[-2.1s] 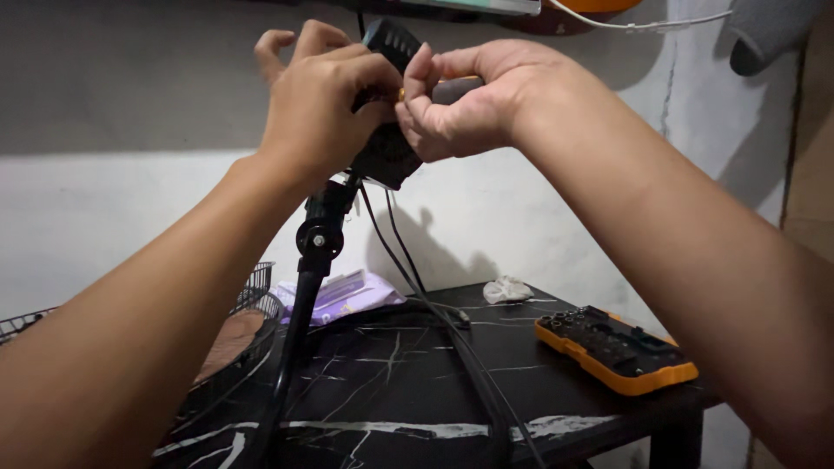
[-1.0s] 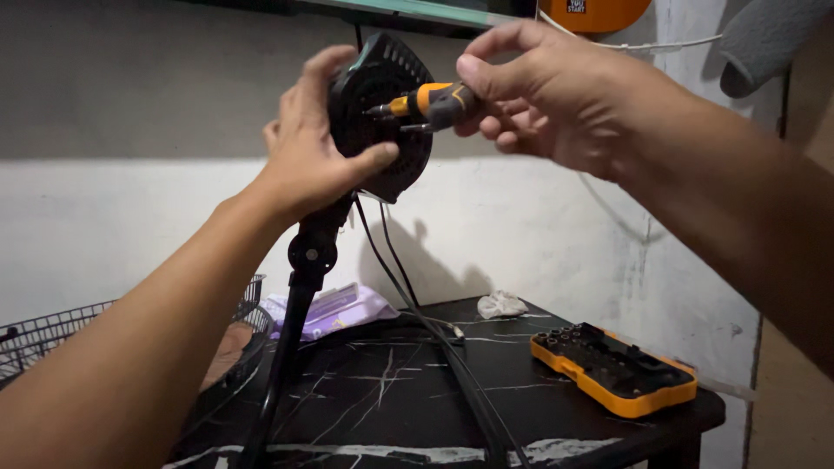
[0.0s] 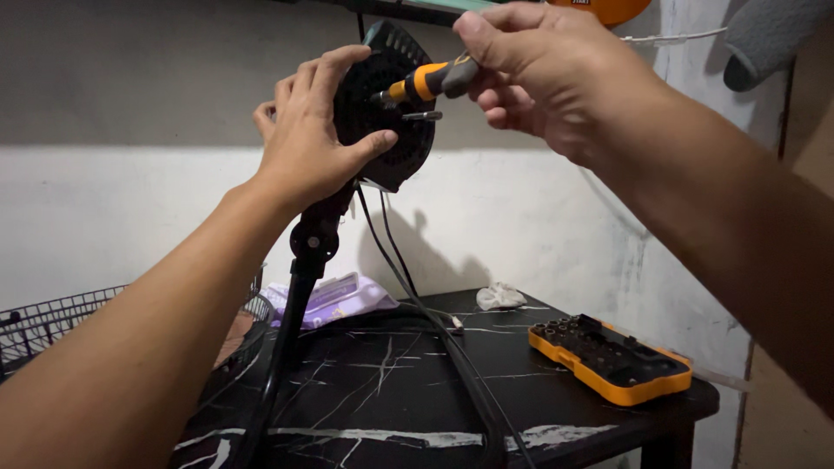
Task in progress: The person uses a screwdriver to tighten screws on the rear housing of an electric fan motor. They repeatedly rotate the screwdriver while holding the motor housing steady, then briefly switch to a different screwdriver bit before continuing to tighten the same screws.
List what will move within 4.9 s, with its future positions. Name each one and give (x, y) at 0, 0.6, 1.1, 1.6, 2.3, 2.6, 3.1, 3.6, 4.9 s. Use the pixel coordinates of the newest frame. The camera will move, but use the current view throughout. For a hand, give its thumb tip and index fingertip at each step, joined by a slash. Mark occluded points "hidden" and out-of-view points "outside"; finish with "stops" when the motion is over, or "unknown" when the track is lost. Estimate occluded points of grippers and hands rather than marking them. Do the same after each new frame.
orange and grey T-handle screwdriver: (430, 82) (424, 78) (427, 94) (418, 89) (407, 83) (408, 73) (420, 76) (425, 103) (422, 87)
black fan motor on stand: (375, 111) (375, 109) (366, 115) (366, 117) (367, 114) (368, 117) stops
left hand: (390, 148)/(365, 56) (389, 147)/(364, 56) (392, 29)/(385, 46) (391, 37)/(401, 65) (392, 38)/(403, 58) (389, 34)/(404, 56) (389, 38)/(400, 68) (389, 38)/(396, 71) (390, 31)/(399, 73)
right hand: (468, 27)/(466, 35) (452, 65)/(458, 80) (455, 93)/(455, 75) (450, 59)/(446, 86) (425, 73)/(403, 62) (434, 65)/(425, 21) (446, 82)/(419, 50) (466, 35)/(445, 95) (450, 98)/(448, 66)

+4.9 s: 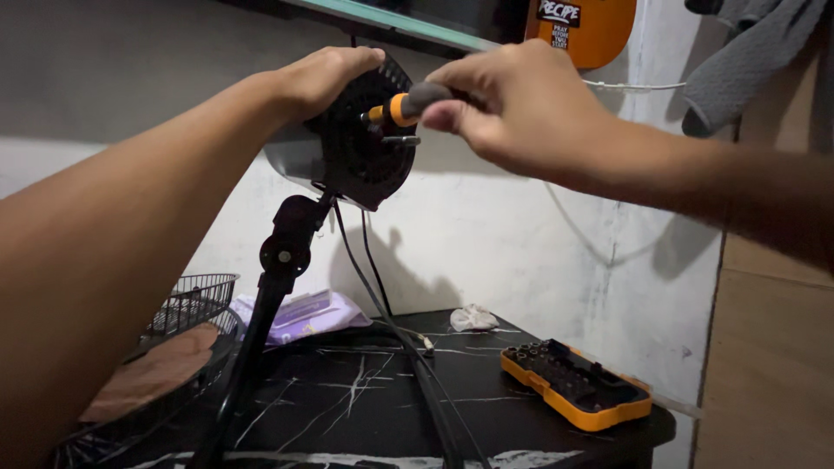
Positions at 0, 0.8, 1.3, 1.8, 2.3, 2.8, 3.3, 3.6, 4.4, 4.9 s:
orange and grey T-handle screwdriver: (407, 108) (409, 109) (400, 124) (400, 127) (390, 117) (419, 101) (411, 126) (402, 116) (400, 90) (412, 130)
black fan motor on stand: (347, 134) (343, 130) (343, 134) (340, 134) (337, 134) (344, 133) (333, 134) (330, 132) (322, 125) (332, 118)
left hand: (378, 52)/(385, 91) (373, 56)/(359, 80) (367, 97)/(357, 87) (368, 96)/(367, 84) (371, 96)/(372, 86) (374, 98)/(371, 84) (370, 97)/(368, 89) (368, 92)/(366, 92) (388, 131)/(393, 85) (397, 138)/(400, 115)
right hand: (433, 121)/(433, 90) (415, 75)/(419, 112) (405, 105)/(396, 103) (411, 158)/(388, 112) (416, 149)/(389, 117) (442, 53)/(441, 89) (423, 106)/(401, 84) (425, 102)/(428, 128) (448, 98)/(423, 102) (402, 129)/(409, 102)

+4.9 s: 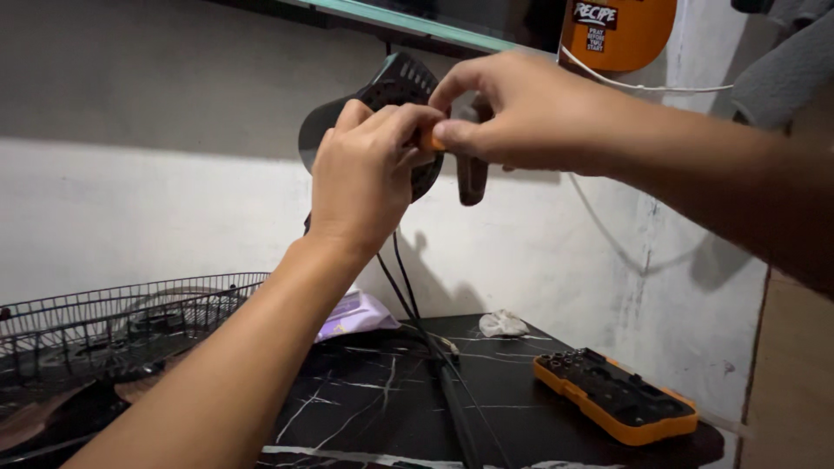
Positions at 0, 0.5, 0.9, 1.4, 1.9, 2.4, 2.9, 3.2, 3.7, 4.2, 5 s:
orange and grey T-handle screwdriver: (450, 138) (440, 129) (427, 117) (439, 122) (426, 122) (429, 130) (431, 134) (418, 119) (427, 128) (430, 133) (417, 123)
black fan motor on stand: (371, 126) (380, 138) (386, 138) (393, 144) (394, 141) (375, 138) stops
left hand: (434, 145)/(438, 122) (365, 95)/(362, 72) (395, 143)/(386, 89) (424, 126)/(422, 120) (416, 123)/(411, 113) (349, 47)/(312, 6) (400, 61)/(410, 103) (398, 78)/(404, 99) (392, 105)/(384, 73) (385, 187)/(319, 174) (383, 160)/(317, 174)
right hand: (440, 136)/(446, 109) (448, 106)/(444, 129) (459, 86)/(427, 125) (452, 94)/(464, 81) (450, 122)/(441, 100) (433, 153)/(424, 127) (398, 113)/(415, 133) (414, 88)/(407, 105) (403, 115)/(405, 129) (407, 116)/(408, 128) (403, 135)/(408, 134)

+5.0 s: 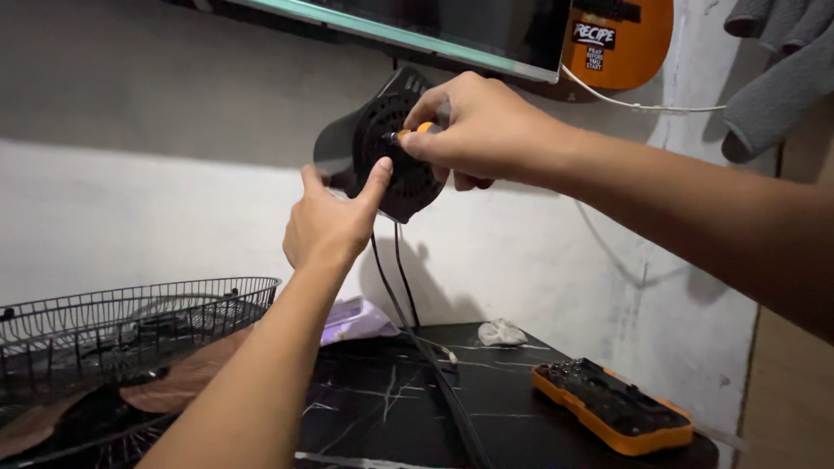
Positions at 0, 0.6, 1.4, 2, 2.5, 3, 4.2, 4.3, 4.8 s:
orange and grey T-handle screwdriver: (425, 133) (426, 129) (412, 122) (419, 124) (408, 116) (417, 129) (410, 101) (413, 126) (429, 135)
right hand: (411, 144)/(416, 143) (410, 104)/(418, 109) (403, 126)/(403, 114) (396, 91)/(397, 104) (402, 146)/(400, 124) (409, 140)/(408, 121) (390, 111)/(399, 104) (408, 132)/(416, 118) (409, 105)/(417, 113)

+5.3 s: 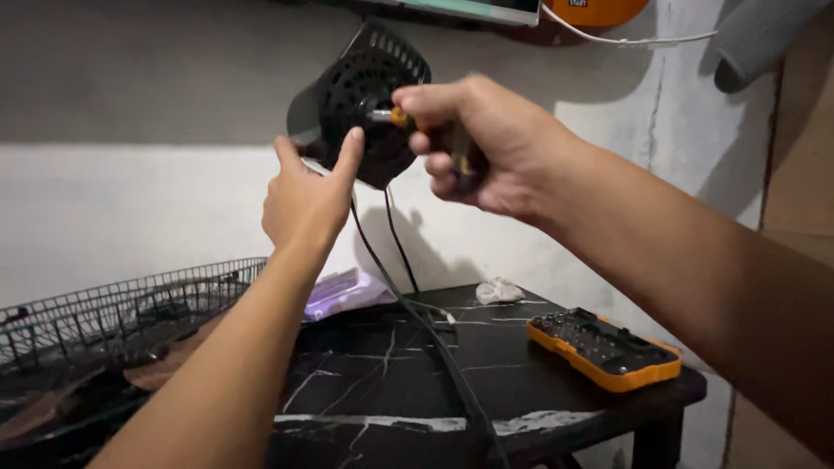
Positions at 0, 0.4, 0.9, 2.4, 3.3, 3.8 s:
orange and grey T-handle screwdriver: (424, 124) (485, 73) (405, 93) (391, 102) (384, 76) (389, 91)
left hand: (360, 135)/(302, 151) (363, 134)/(294, 153) (361, 128)/(308, 163) (357, 118)/(303, 156) stops
right hand: (408, 103)/(403, 103) (465, 90)/(459, 73) (390, 118)/(389, 98) (389, 127)/(381, 95) (359, 83)/(372, 94) (376, 95)/(378, 75)

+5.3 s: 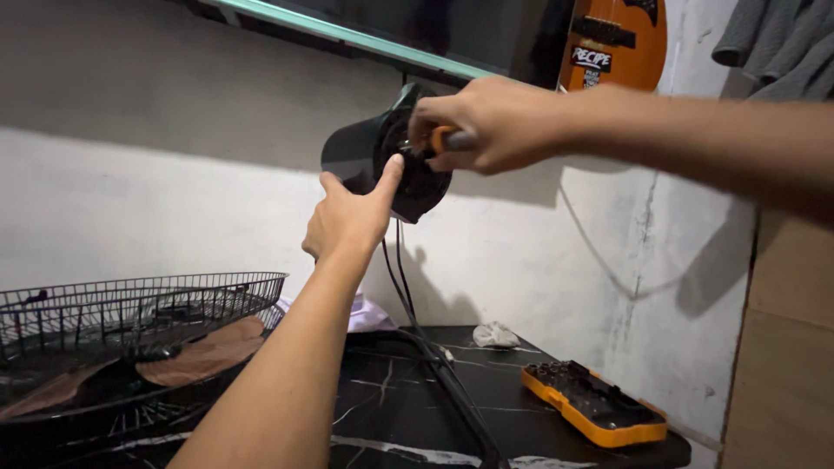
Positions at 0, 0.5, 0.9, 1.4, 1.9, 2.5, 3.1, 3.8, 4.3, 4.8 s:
orange and grey T-handle screwdriver: (443, 139) (439, 142) (436, 142) (498, 133) (497, 140) (492, 135) (486, 135) (501, 136) (498, 127) (502, 134)
black fan motor on stand: (386, 155) (386, 157) (380, 149) (386, 152) (402, 143) (401, 142) (399, 145) (406, 142) (405, 140) (411, 143)
left hand: (400, 163)/(333, 184) (398, 162)/(335, 184) (394, 165)/(330, 183) (421, 125)/(401, 110) (430, 108)/(419, 104) (428, 96)/(423, 114) (422, 87)/(429, 115) (429, 86)/(424, 95) (428, 83)/(422, 99) (447, 129)/(445, 73)
right hand: (440, 167)/(423, 139) (417, 162)/(416, 146) (415, 164)/(407, 144) (482, 157)/(473, 132) (483, 160)/(474, 138) (481, 157)/(471, 135) (485, 127)/(485, 135) (507, 112)/(508, 127) (498, 105)/(504, 122) (502, 111)/(501, 134)

